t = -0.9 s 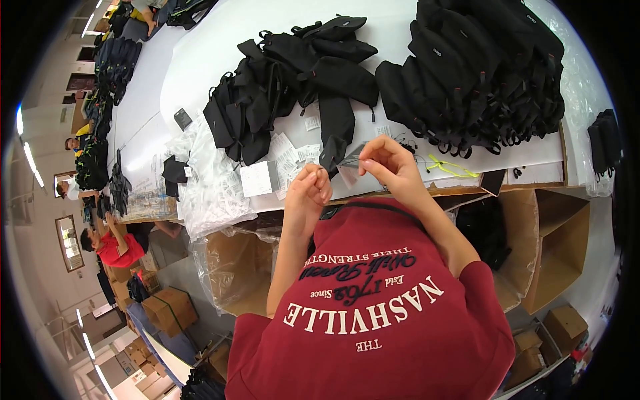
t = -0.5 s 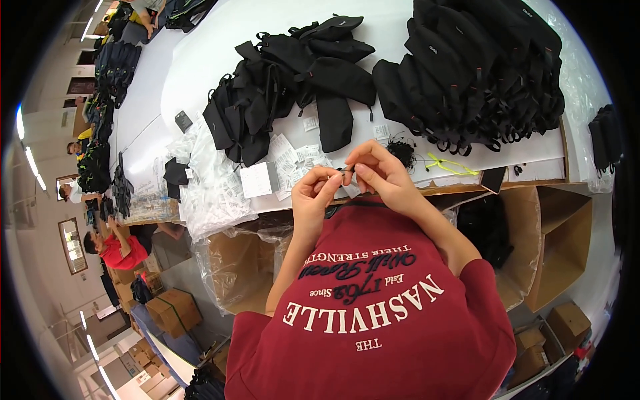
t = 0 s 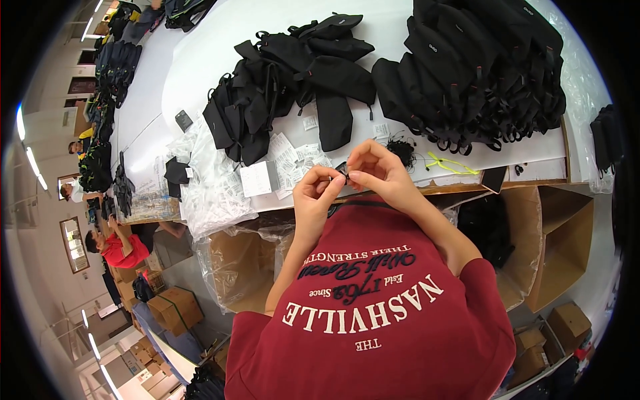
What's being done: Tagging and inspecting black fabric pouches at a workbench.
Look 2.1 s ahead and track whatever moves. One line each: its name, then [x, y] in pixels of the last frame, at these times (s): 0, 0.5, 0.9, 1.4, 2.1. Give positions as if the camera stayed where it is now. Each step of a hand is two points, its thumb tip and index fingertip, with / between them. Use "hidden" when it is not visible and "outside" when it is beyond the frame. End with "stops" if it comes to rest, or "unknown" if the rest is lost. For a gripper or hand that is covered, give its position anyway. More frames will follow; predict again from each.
black hang tag with string: [342, 171] [343, 173] [340, 177] [356, 179] [368, 162]
left hand: [341, 179]/[339, 177] [338, 178]/[337, 177] [342, 181]/[336, 176] [342, 190]/[339, 184] [361, 173]/[358, 166]
right hand: [352, 176]/[351, 166] [352, 174]/[353, 163] [351, 179]/[354, 167] [365, 163]/[367, 151] [383, 152]/[381, 147]

